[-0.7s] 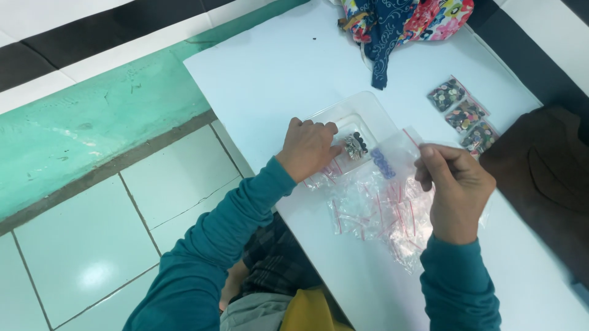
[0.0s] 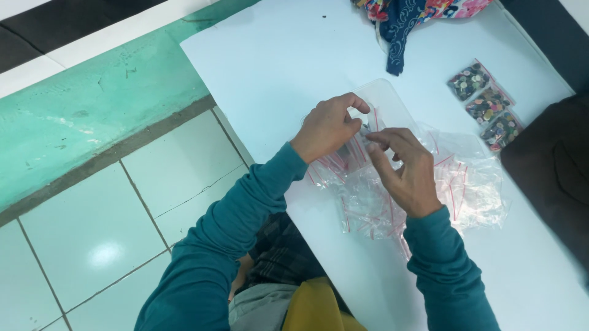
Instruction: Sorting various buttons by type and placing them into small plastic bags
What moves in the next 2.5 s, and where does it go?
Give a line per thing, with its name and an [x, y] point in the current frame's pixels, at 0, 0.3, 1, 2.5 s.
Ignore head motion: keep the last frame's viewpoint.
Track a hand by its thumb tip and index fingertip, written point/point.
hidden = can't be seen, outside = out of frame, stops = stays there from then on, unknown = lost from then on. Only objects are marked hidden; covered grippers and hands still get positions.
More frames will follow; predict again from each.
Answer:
left hand: [358, 122]/[366, 111] [375, 117]/[379, 109] [342, 135]/[352, 129] [357, 143]/[369, 124]
right hand: [367, 144]/[367, 135] [376, 142]/[377, 140] [377, 147]/[391, 123] [379, 196]/[386, 168]

